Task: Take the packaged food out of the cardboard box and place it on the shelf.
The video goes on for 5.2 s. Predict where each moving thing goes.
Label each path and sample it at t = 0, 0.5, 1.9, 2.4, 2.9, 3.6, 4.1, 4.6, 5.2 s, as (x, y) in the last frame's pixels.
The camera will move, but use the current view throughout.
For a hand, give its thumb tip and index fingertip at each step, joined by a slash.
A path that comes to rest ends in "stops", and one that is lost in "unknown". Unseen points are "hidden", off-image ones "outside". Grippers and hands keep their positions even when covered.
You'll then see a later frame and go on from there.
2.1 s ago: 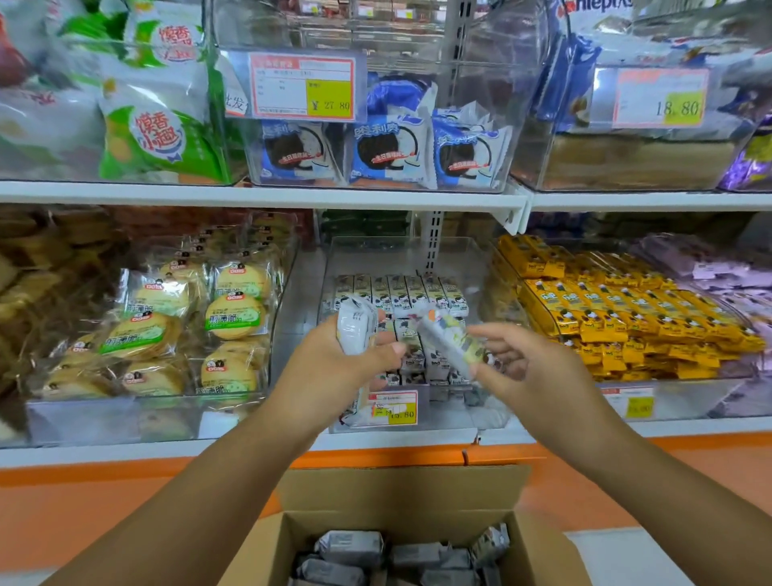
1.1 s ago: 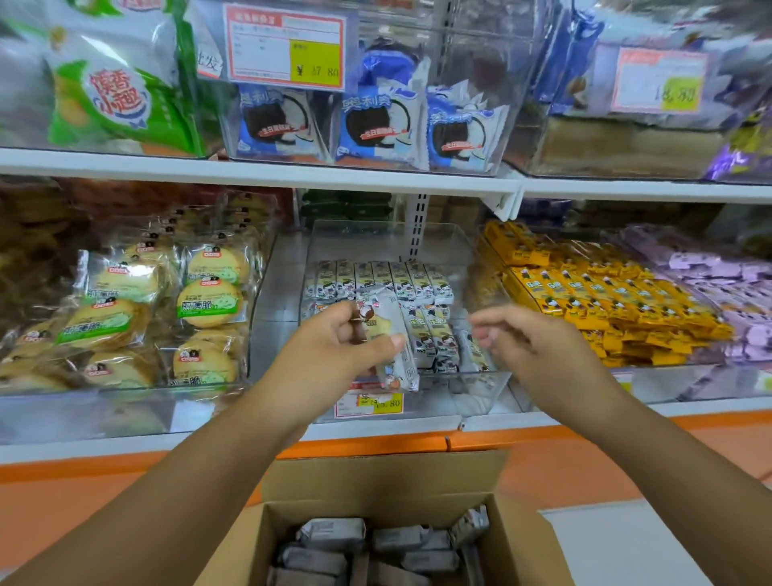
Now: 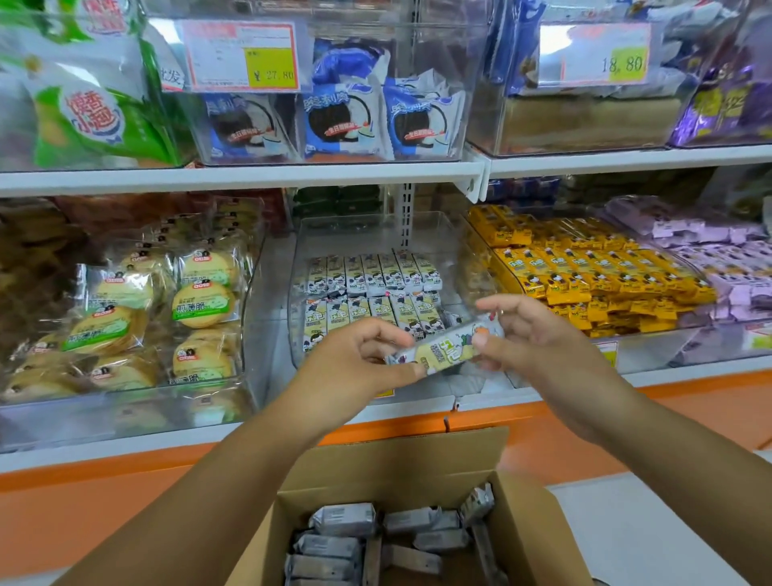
white cow-print snack packet: (446, 347) (461, 298) (448, 318) (446, 318) (446, 316) (450, 322) (460, 289) (525, 289) (525, 293)
left hand: (424, 364)/(417, 344) (321, 329)/(291, 275) (301, 333)/(280, 284) (304, 335)/(283, 288) (390, 317)/(392, 279) (455, 313)/(447, 292) (451, 279)/(449, 252) (466, 307)/(455, 305) (457, 313)/(457, 301)
right hand: (471, 335)/(471, 306) (452, 274)/(443, 258) (447, 342)/(433, 297) (443, 331)/(430, 296) (474, 297)/(459, 282) (484, 331)/(474, 303) (469, 321)/(473, 287) (535, 308)/(542, 284) (535, 308)/(538, 289)

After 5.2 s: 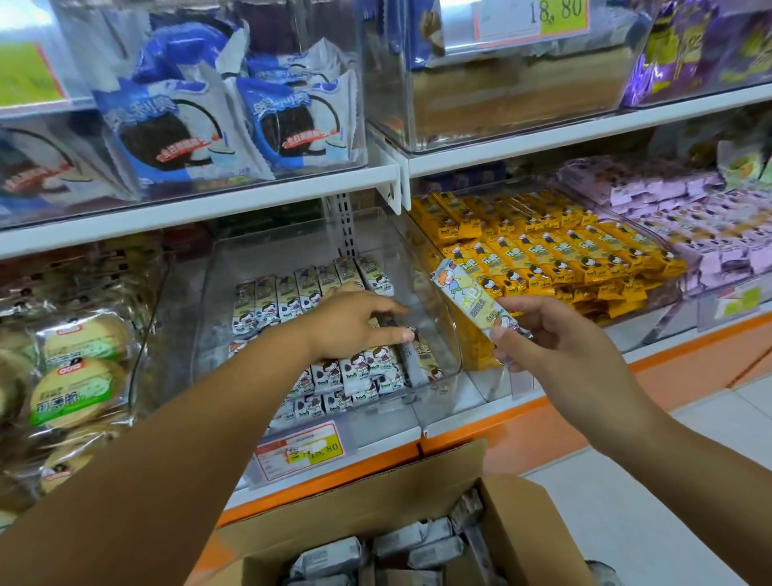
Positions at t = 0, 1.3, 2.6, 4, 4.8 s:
white cow-print snack packet: (479, 307) (478, 305) (415, 323) (399, 329) (399, 329)
white cow-print snack packet: outside outside outside outside (402, 583)
left hand: (409, 332)/(410, 312) (405, 330)/(412, 333) (395, 302)/(394, 267) (219, 512)/(188, 468) outside
right hand: (493, 326)/(493, 301) (493, 326)/(491, 300) (413, 368)/(407, 312) (432, 469)/(418, 461) outside/(411, 552)

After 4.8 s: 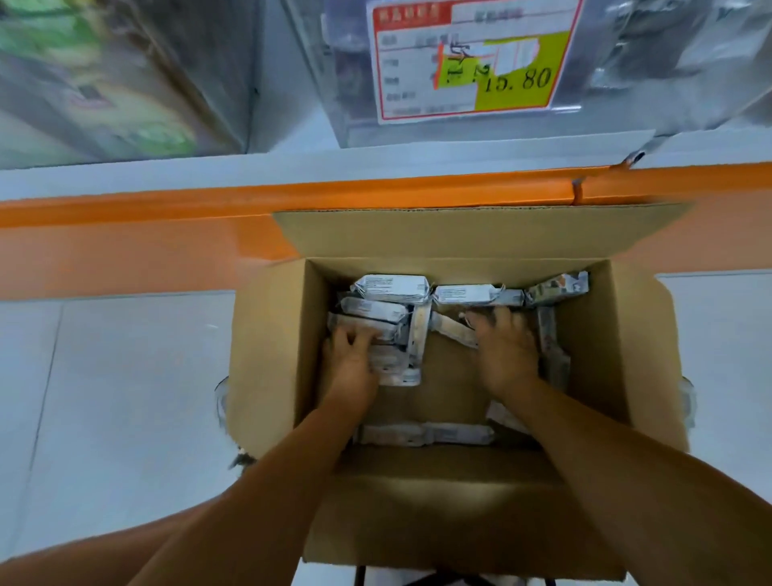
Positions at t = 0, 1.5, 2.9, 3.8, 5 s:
white cow-print snack packet: (456, 330) hidden outside hidden outside
right hand: (481, 344)/(473, 309) (655, 357)/(724, 161) outside unknown

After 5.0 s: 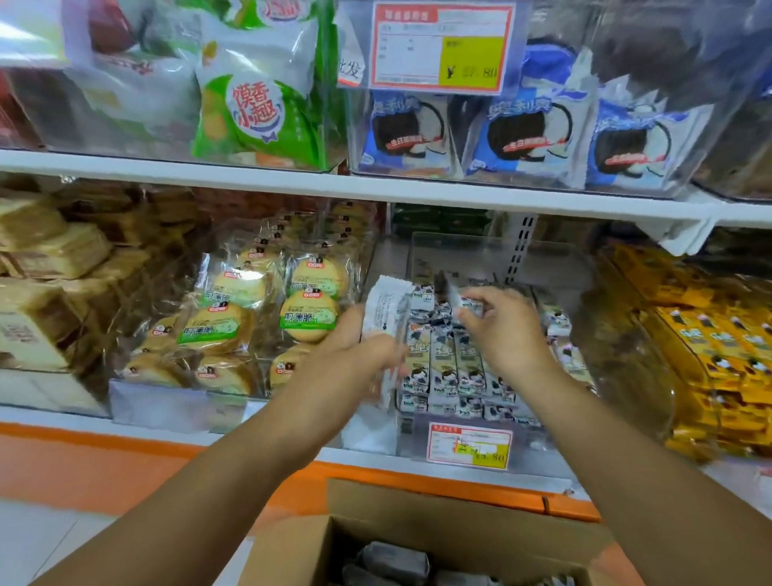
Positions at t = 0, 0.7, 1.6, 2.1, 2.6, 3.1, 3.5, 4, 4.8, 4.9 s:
white cow-print snack packet: (460, 297) (444, 283) stops
white cow-print snack packet: (385, 336) (404, 363) (457, 377) (473, 341) (481, 288) (467, 292) (465, 285) stops
left hand: (396, 354)/(416, 321) (446, 368)/(412, 320) (456, 354)/(447, 337) (456, 366)/(440, 361) (417, 354)/(397, 292) (414, 358)/(411, 305) (418, 397)/(395, 333) outside outside outside
right hand: (460, 304)/(462, 284) (440, 415)/(460, 374) (475, 443)/(489, 395) (490, 360)/(506, 318) (485, 282)/(491, 272) (465, 305)/(466, 278) (491, 291)/(487, 262) outside outside outside

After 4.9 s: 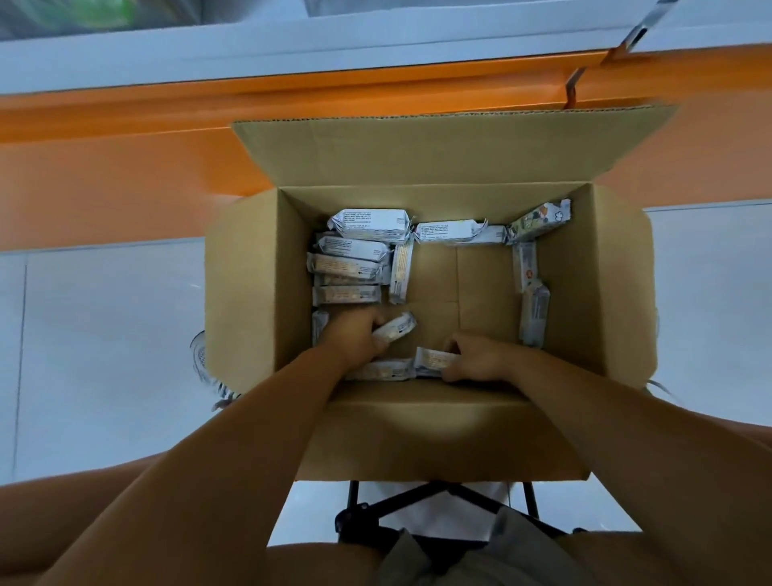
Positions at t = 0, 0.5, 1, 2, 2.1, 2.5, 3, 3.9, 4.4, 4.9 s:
white cow-print snack packet: (438, 361) (465, 319) (620, 242) hidden outside outside outside stops
white cow-print snack packet: hidden hidden (483, 214) hidden hidden hidden hidden hidden outside outside
white cow-print snack packet: (393, 329) (386, 319) (431, 235) hidden hidden hidden hidden hidden hidden hidden
left hand: (386, 341)/(383, 326) (409, 319)/(400, 312) (509, 199)/(504, 165) unknown
right hand: (439, 376)/(440, 355) (456, 338)/(467, 310) (499, 271)/(499, 213) unknown

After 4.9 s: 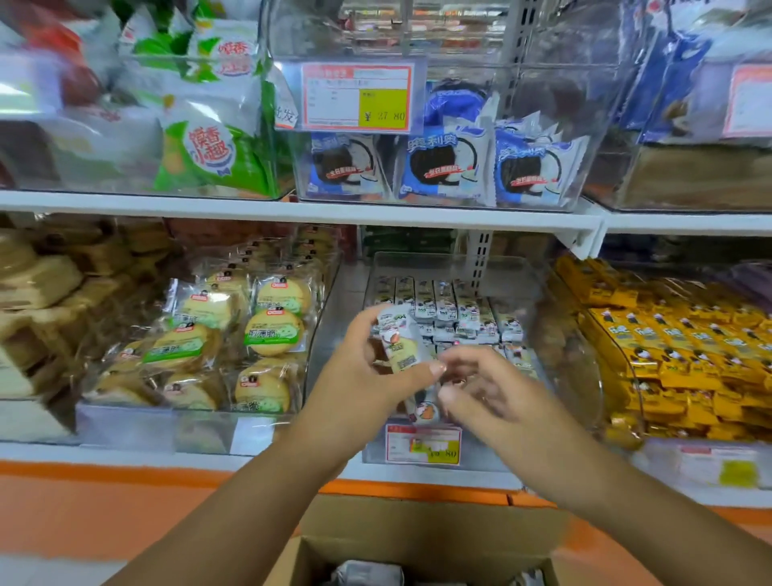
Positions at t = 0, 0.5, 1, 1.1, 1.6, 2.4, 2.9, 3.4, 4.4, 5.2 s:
white cow-print snack packet: (408, 360) (458, 379) (464, 345) (462, 340) (498, 291) (487, 306) stops
white cow-print snack packet: (368, 574) (368, 574) (368, 574) (368, 574) (368, 574) (368, 574) (368, 574) (365, 578) outside outside
left hand: (448, 364)/(408, 311) (434, 353)/(426, 332) (456, 376)/(442, 382) (452, 366)/(448, 377) (382, 342)/(350, 290) (344, 428)/(348, 385) outside outside outside outside
right hand: (438, 390)/(434, 354) (489, 416)/(484, 377) (460, 380)/(473, 346) (462, 369)/(472, 332) (506, 295)/(513, 290) (513, 310)/(497, 284) outside/(475, 572) outside/(389, 563) outside outside

